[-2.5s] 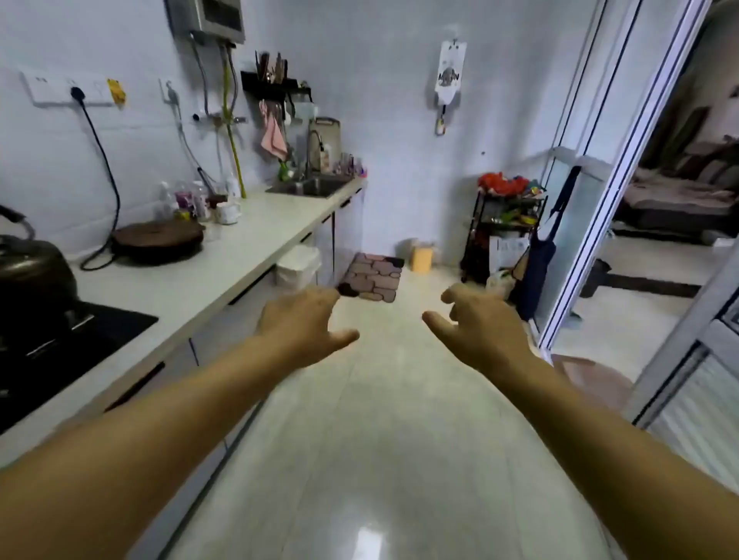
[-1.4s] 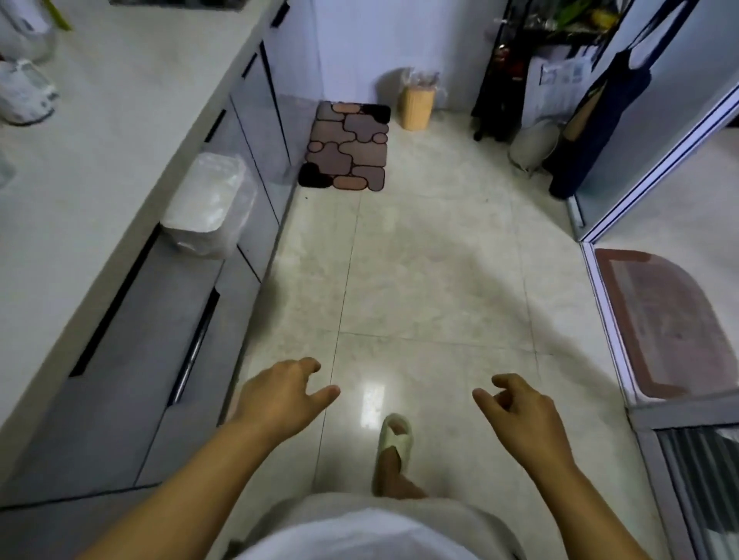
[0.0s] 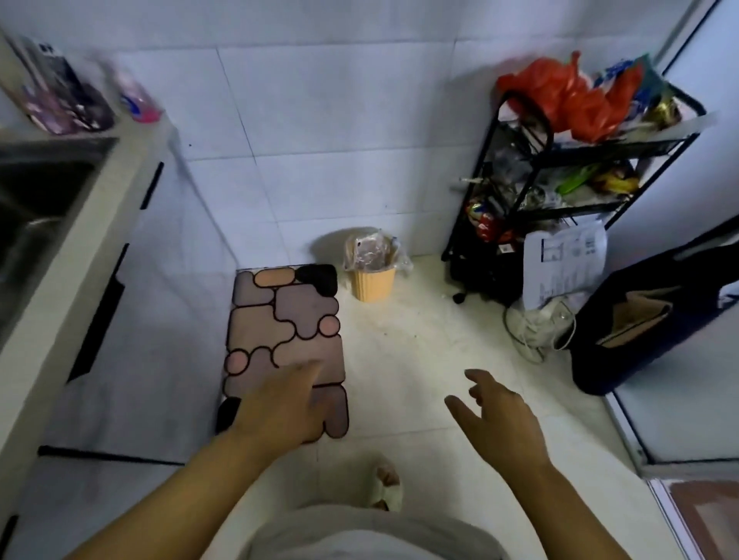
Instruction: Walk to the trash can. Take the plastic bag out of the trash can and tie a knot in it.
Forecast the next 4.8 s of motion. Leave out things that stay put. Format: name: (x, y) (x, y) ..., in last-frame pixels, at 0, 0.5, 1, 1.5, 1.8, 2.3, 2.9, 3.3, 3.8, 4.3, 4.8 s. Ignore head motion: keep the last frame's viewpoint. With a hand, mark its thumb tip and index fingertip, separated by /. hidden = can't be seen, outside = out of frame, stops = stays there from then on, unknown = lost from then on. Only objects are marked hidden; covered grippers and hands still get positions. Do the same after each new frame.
left hand: (339, 390)/(326, 363) (278, 239)/(273, 238) (327, 198)/(324, 195) (354, 254)/(348, 250) (356, 259)/(345, 255) (350, 258)/(342, 250) (354, 232)/(352, 236) (361, 221)/(366, 224) (379, 231)/(382, 215) (375, 232)/(385, 226) (373, 221)/(375, 240)
right hand: (445, 390)/(463, 361) (373, 225)/(387, 221) (369, 195)/(379, 197) (389, 259)/(398, 259) (399, 257)/(409, 260) (396, 256)/(412, 249) (410, 245)/(415, 256) (393, 230)/(395, 225) (376, 230)/(374, 223) (376, 228)/(374, 226) (390, 232)/(391, 232)

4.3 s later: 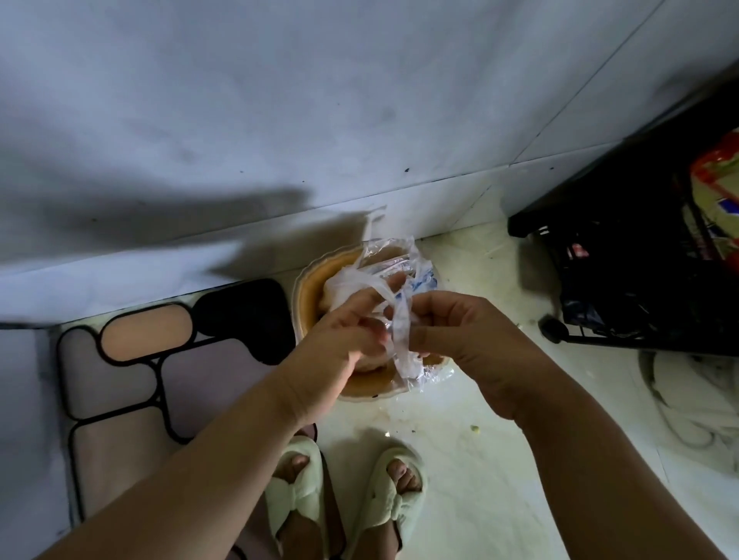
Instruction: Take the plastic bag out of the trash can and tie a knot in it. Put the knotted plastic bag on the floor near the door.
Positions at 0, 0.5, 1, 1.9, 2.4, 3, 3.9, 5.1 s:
translucent plastic trash bag: (383, 306) (381, 324) (379, 329) (385, 329) (379, 328) (386, 317) hidden hidden
left hand: (390, 351)/(416, 287) (371, 285)/(383, 339) (300, 345)/(297, 350) (390, 317)/(393, 336) (317, 338)/(314, 339) (296, 172)/(397, 276) unknown
right hand: (392, 333)/(381, 315) (438, 306)/(444, 318) (456, 316)/(455, 305) (402, 332)/(406, 315) (427, 327)/(425, 325) (488, 240)/(429, 254) unknown

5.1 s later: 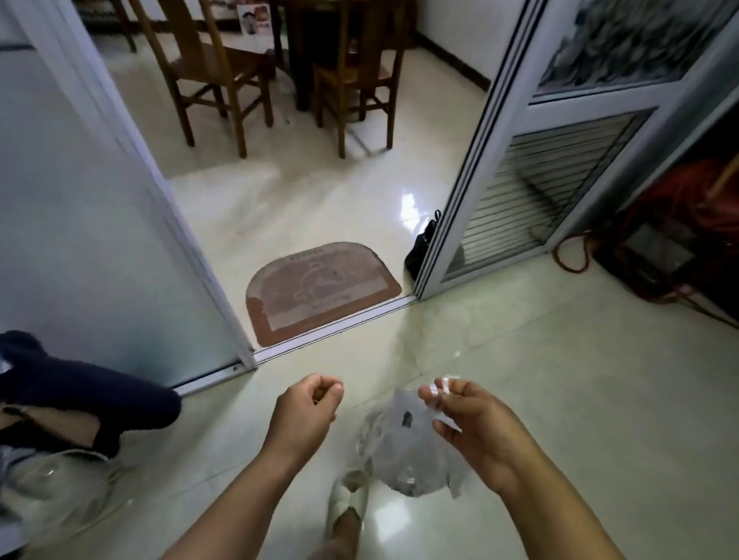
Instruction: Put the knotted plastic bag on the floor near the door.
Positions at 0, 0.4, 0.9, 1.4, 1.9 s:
translucent plastic trash bag: (410, 450) (476, 315) (459, 274) (438, 274) (443, 258)
left hand: (340, 387)/(347, 390) (412, 283)/(416, 282) (424, 260)/(425, 260) (403, 274)/(406, 273) (414, 252)/(417, 252)
right hand: (431, 395)/(436, 383) (483, 293)/(479, 291) (466, 265)/(464, 267) (451, 276)/(448, 276) (460, 259)/(454, 261)

